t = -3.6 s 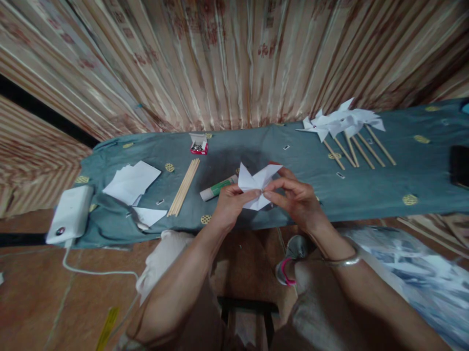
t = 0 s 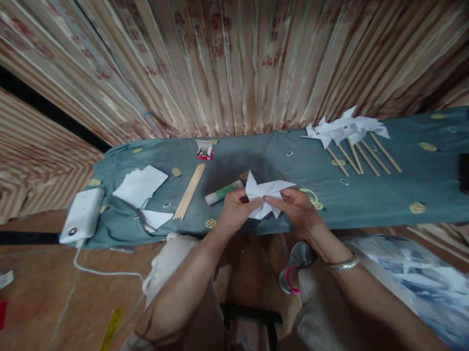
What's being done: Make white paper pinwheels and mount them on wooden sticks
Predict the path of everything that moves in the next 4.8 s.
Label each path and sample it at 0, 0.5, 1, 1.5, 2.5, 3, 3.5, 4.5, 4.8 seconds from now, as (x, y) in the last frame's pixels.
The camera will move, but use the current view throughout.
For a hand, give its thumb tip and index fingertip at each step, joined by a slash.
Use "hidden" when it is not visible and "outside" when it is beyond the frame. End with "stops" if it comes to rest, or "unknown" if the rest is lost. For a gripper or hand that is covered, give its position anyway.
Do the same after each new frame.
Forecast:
white paper pinwheel: (264, 196) (284, 182) (283, 183) (273, 185) (268, 185) (271, 185) (269, 205) (253, 225) (251, 222)
thin wooden stick: hidden hidden hidden hidden (197, 185) (197, 181) (239, 245) (253, 249) (253, 250)
left hand: (272, 202)/(264, 196) (242, 179)/(244, 179) (231, 182)/(231, 177) (197, 183)/(199, 180) (197, 186)/(199, 187) (196, 187)/(198, 186) (242, 232)/(240, 233) (254, 240)/(257, 249) (252, 241)/(256, 251)
right hand: (264, 198)/(264, 196) (286, 184)/(288, 182) (285, 183)/(287, 182) (275, 186)/(277, 184) (270, 185)/(271, 184) (274, 186)/(276, 187) (271, 208)/(270, 204) (263, 222)/(254, 220) (261, 219)/(254, 217)

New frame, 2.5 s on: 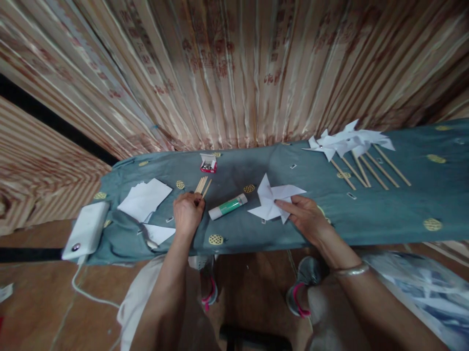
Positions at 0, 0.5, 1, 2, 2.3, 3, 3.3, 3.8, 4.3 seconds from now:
white paper pinwheel: (274, 201) (277, 202) (276, 223) (259, 242) (257, 239) (257, 239) (257, 239) (255, 238) (255, 233)
thin wooden stick: (201, 198) (201, 196) (245, 265) (259, 267) stops
left hand: (202, 200)/(203, 200) (200, 202)/(202, 201) (248, 250)/(246, 250) (260, 258)/(263, 268) (258, 258)/(263, 270) (259, 260)/(264, 266) (259, 259)/(265, 269) (258, 258)/(264, 269) (261, 257)/(262, 260)
right hand: (276, 202)/(276, 200) (280, 203)/(282, 203) (278, 227)/(276, 222) (269, 239)/(260, 237) (267, 235)/(259, 233) (266, 236)/(258, 233) (265, 236)/(258, 232) (263, 234)/(258, 234) (259, 230)/(257, 231)

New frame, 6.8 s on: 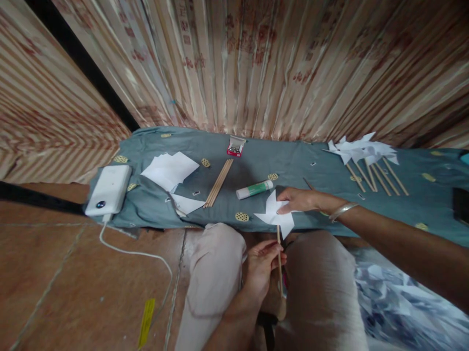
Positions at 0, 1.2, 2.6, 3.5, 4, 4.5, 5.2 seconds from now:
thin wooden stick: (279, 253) (287, 254) (291, 255) (292, 255) (283, 251) (282, 250) (286, 249)
left hand: (283, 244)/(279, 242) (292, 246)/(285, 242) (299, 248)/(289, 245) (299, 248)/(290, 245) (289, 244)/(284, 242) stops

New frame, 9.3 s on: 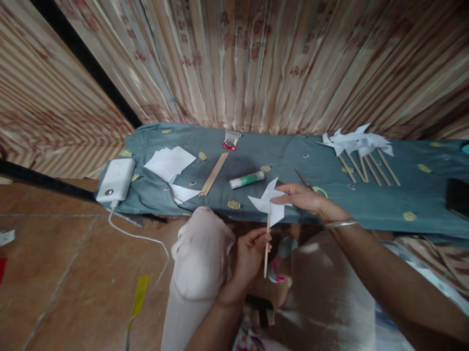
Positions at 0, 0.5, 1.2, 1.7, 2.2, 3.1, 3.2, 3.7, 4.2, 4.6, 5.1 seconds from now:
white paper pinwheel: (269, 202) (273, 198) (275, 187) (285, 177) (286, 176) (288, 172) stops
thin wooden stick: (267, 240) (265, 236) (266, 224) (271, 211) (275, 208) (278, 204) stops
left hand: (273, 234)/(273, 232) (272, 232)/(272, 229) (272, 219)/(273, 217) (277, 207)/(278, 207) (280, 206)/(281, 204) (288, 199)/(281, 199) stops
right hand: (271, 204)/(267, 203) (275, 201)/(272, 199) (279, 187)/(274, 189) (289, 176)/(282, 178) (290, 174)/(284, 176) (303, 167)/(298, 169) (306, 166)/(302, 169) (301, 170)/(301, 174) (298, 172)/(293, 173) (295, 175)/(292, 174) (288, 178)/(287, 178)

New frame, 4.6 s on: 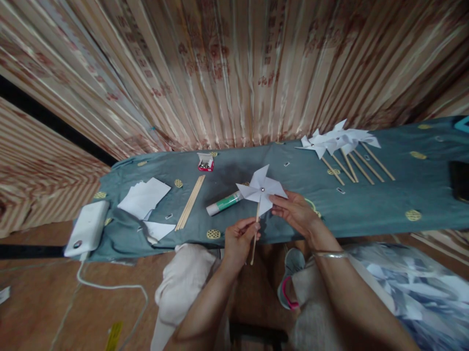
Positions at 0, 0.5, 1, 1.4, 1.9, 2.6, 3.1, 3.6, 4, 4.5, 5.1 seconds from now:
right hand: (268, 198)/(267, 194) (262, 202)/(264, 199) (279, 191)/(279, 195) (271, 199)/(275, 204) (261, 208)/(262, 209) (283, 187)/(281, 187) (285, 184)/(283, 185) (279, 190)/(281, 192) (274, 197)/(275, 199) (267, 203)/(268, 206) (258, 211)/(259, 213)

